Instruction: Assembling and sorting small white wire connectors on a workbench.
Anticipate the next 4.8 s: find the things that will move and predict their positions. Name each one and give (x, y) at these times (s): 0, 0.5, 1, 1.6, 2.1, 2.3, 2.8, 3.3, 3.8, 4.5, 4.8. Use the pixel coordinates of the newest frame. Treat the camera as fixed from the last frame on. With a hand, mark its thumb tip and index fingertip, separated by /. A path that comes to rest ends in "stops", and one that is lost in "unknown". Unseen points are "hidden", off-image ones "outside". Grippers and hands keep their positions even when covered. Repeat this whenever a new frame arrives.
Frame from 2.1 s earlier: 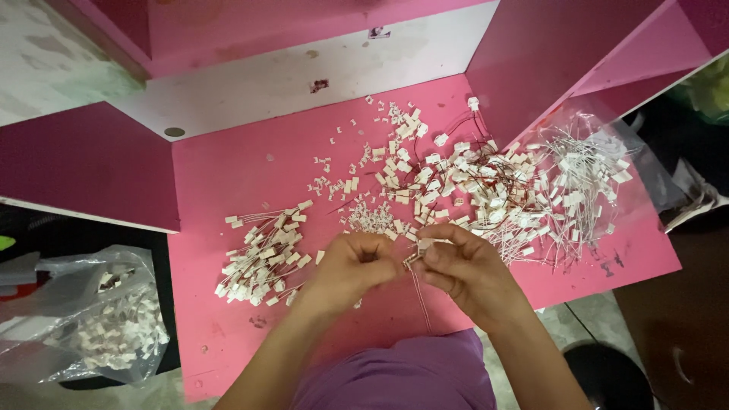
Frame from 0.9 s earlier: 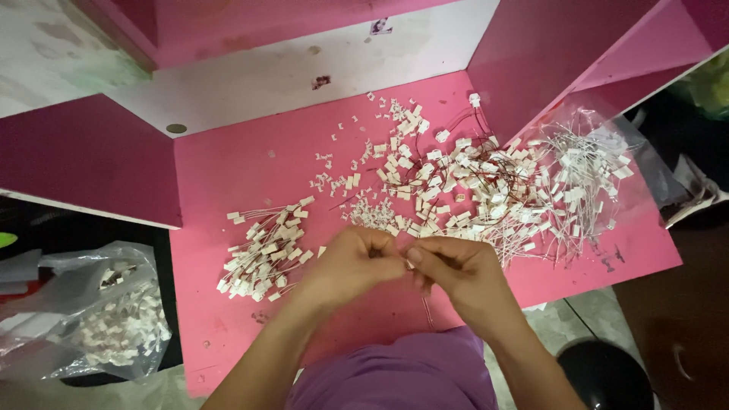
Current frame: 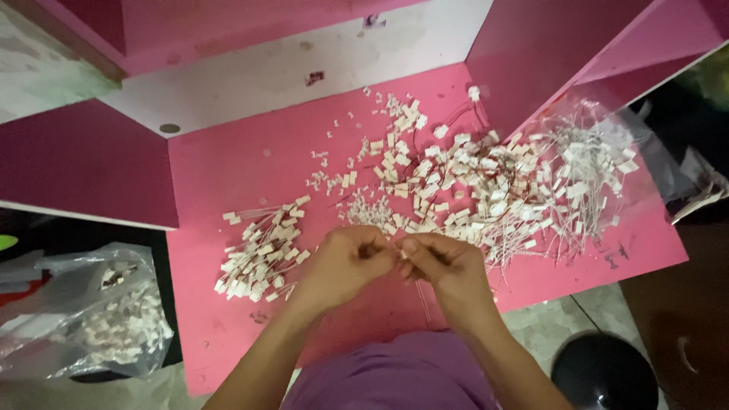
red-wired white connector: (401, 255) (464, 231) (393, 264) (412, 240) (418, 238) (418, 240) (458, 272) (413, 326) (413, 309) (435, 276) (431, 279)
white-wired connector: (423, 301) (423, 301) (423, 301) (423, 301) (423, 301) (423, 301) (410, 278) (399, 265) (403, 230) (402, 286) (402, 287)
left hand: (388, 260)/(388, 265) (337, 233)/(342, 230) (372, 229)/(368, 230) (406, 239)/(408, 228) (415, 247)/(413, 232) (415, 248)/(413, 235) (404, 268)/(409, 255) (394, 278)/(401, 279) (400, 252)/(405, 246) (421, 245)/(431, 247) (424, 243)/(431, 246)
right hand: (411, 245)/(400, 246) (519, 222)/(509, 222) (406, 245)/(400, 245) (423, 230)/(414, 232) (430, 227)/(427, 231) (427, 231)/(425, 233) (489, 234)/(480, 245) (400, 300)/(391, 297) (405, 272)/(402, 276) (446, 224)/(436, 221) (446, 224)/(436, 224)

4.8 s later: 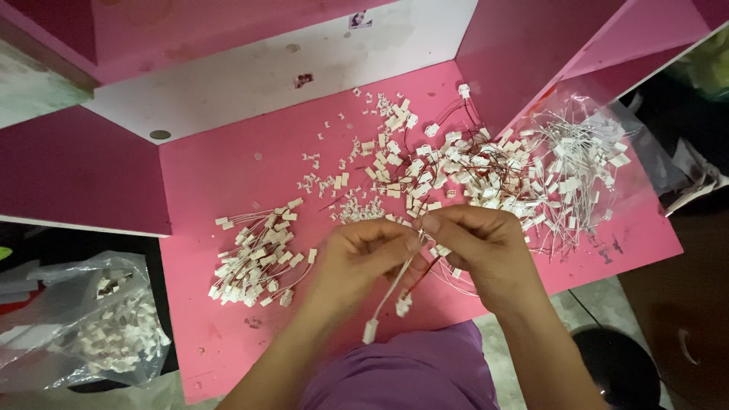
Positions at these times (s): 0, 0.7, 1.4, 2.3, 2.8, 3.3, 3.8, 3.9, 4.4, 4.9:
red-wired white connector: (420, 278) (418, 277) (406, 250) (412, 249) (411, 250) (413, 249) (417, 249) (415, 251) (403, 266) (394, 249)
white-wired connector: (392, 287) (414, 233) (410, 246) (409, 247) (404, 248) (398, 249) (393, 250) (392, 256) (389, 280) hidden
left hand: (413, 242)/(420, 245) (405, 241)/(404, 240) (394, 244)/(397, 244) (401, 251)/(399, 252) (404, 247)/(398, 254) (402, 248)/(402, 246) (410, 242)/(403, 242) (405, 231)/(401, 233) (352, 239)/(351, 237) (386, 233)/(385, 222)
right hand: (434, 223)/(425, 222) (435, 226)/(426, 221) (437, 225)/(428, 224) (433, 229)/(420, 231) (415, 235)/(406, 234) (423, 232)/(415, 226) (420, 230)/(414, 226) (421, 235)/(413, 231) (421, 246)/(415, 257) (401, 239)/(394, 246)

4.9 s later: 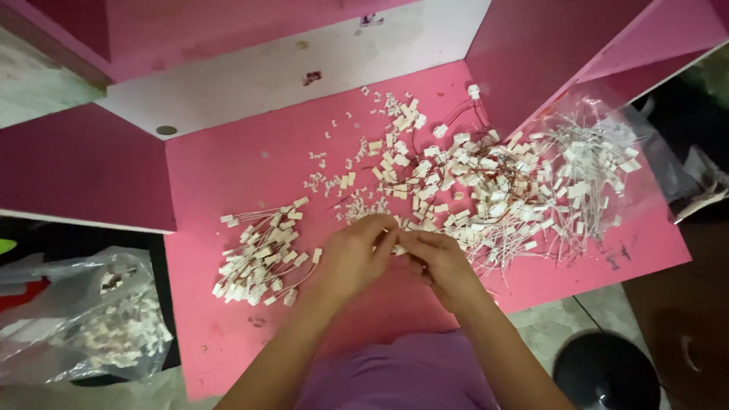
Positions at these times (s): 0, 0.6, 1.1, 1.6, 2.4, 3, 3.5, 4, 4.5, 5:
red-wired white connector: (399, 248) (410, 243) (405, 244) (259, 269) hidden hidden hidden hidden hidden hidden
red-wired white connector: hidden hidden hidden hidden (398, 240) (406, 246) (405, 241) (467, 233) (486, 241) (463, 212)
white plastic connector housing: hidden hidden hidden hidden (416, 248) hidden hidden hidden hidden (488, 206)
left hand: (391, 232)/(390, 222) (398, 243)/(403, 232) (402, 254)/(404, 237) (275, 255)/(266, 247) (387, 251)/(387, 243) (400, 238)/(401, 241) (404, 205)/(415, 205) (468, 212)/(480, 221) (498, 229)/(503, 240) (450, 231)/(447, 237)
right hand: (405, 239)/(398, 245) (420, 234)/(414, 234) (415, 235)/(413, 237) (391, 254)/(381, 245) (413, 252)/(414, 238) (400, 264)/(411, 241) (411, 264)/(411, 268) (498, 194)/(486, 199) (500, 208)/(492, 211) (507, 200)/(476, 189)

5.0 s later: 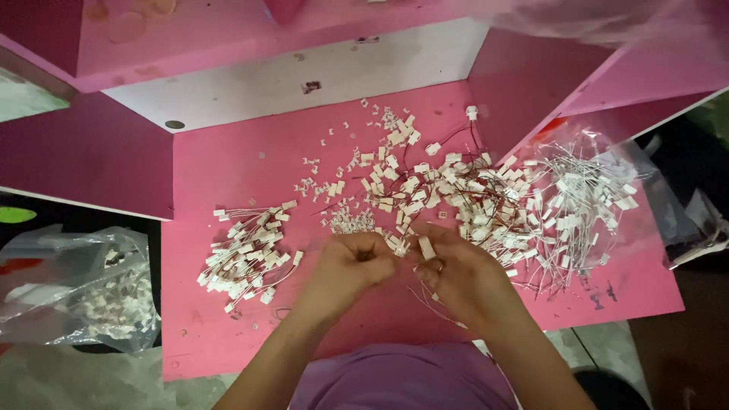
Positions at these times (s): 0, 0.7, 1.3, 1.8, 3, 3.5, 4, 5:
red-wired white connector: (403, 251) (400, 268) (403, 268) (404, 267) (399, 257) (390, 277) (366, 282) (391, 247)
white plastic connector housing: (426, 247) (425, 262) (420, 259) (419, 262) (423, 249) (410, 267) (387, 268) (396, 245)
left hand: (389, 267)/(386, 273) (388, 282)/(383, 285) (388, 285)/(380, 286) (388, 275)/(392, 275) (329, 227)/(331, 231) (339, 253)/(336, 253) (366, 249)/(371, 236) (383, 257)/(384, 238)
right hand: (441, 243)/(418, 229) (437, 245)/(415, 258) (430, 239)/(412, 257) (427, 240)/(410, 261) (429, 234)/(426, 250) (413, 251)/(410, 265) (389, 254)/(381, 259) (407, 234)/(404, 244)

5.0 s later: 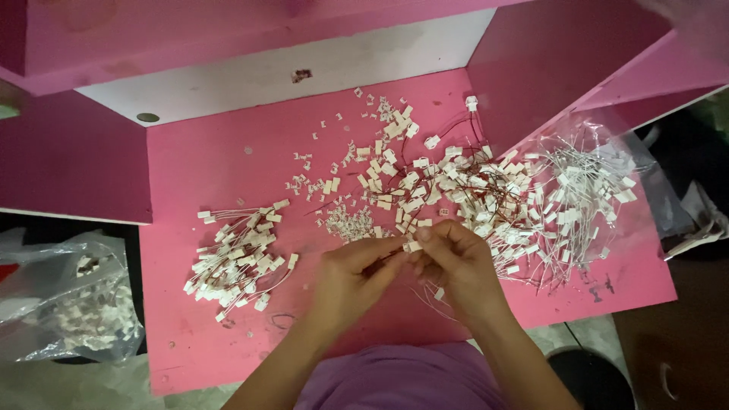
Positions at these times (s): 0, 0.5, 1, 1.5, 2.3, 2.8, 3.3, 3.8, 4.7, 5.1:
red-wired white connector: (408, 247) (416, 283) (428, 292) (488, 322) (461, 323) (457, 337) (464, 301) (458, 302) (442, 294) (432, 295)
white-wired connector: hidden hidden hidden (450, 282) (442, 251) (433, 237) (429, 302) (426, 300) (427, 279) (439, 262)
white plastic connector housing: (413, 245) (433, 275) (445, 276) (453, 285) (468, 302) (464, 315) (486, 271) (477, 274) (472, 274) (461, 260)
left hand: (400, 258)/(401, 237) (394, 255)/(395, 252) (397, 229)/(395, 226) (435, 297)/(435, 288) (441, 264)/(439, 264) (437, 231)/(444, 229) (448, 280)/(456, 278) (448, 280)/(456, 288) (441, 257)/(447, 261) (427, 265)/(432, 274)
right hand: (425, 233)/(421, 243) (439, 262)/(430, 267) (446, 259)/(444, 273) (472, 283)/(472, 287) (444, 280)/(436, 279) (437, 295)/(442, 305) (473, 235)/(459, 235) (463, 240)/(453, 242) (465, 239)/(457, 234) (468, 235)/(459, 244)

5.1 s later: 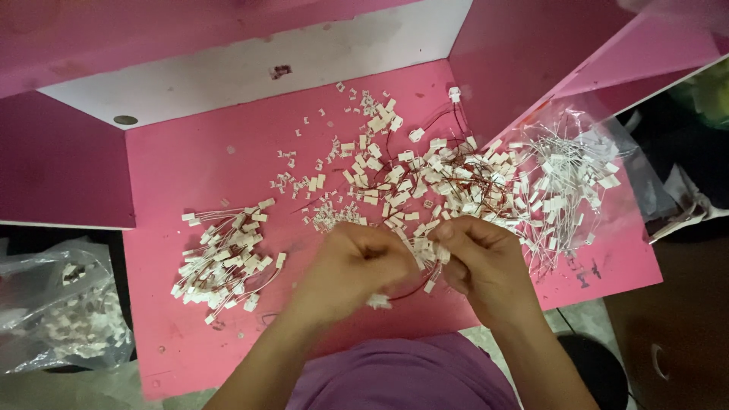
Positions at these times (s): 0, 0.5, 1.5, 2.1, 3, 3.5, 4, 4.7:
red-wired white connector: (412, 290) (435, 262) (428, 263) (419, 271) (422, 267) (432, 259) (426, 257) (417, 257)
white-wired connector: (417, 257) (427, 266) (362, 333) (390, 294) (368, 315) hidden hidden (381, 336)
white plastic connector housing: (442, 254) (450, 254) (431, 260) (431, 264) (426, 265) (434, 256) (429, 256) (418, 257)
left hand: (405, 261)/(411, 270) (417, 274)/(414, 283) (421, 275)/(417, 284) (409, 264)/(421, 280) (412, 264)/(415, 274) (425, 277)/(424, 261) (417, 273)/(417, 262) (410, 269)/(407, 256)
right hand: (448, 229)/(439, 239) (460, 216)/(449, 244) (427, 226)/(438, 260) (430, 227)/(428, 259) (420, 232)/(425, 263) (435, 219)/(429, 251) (425, 222)/(431, 256) (410, 226)/(424, 262)

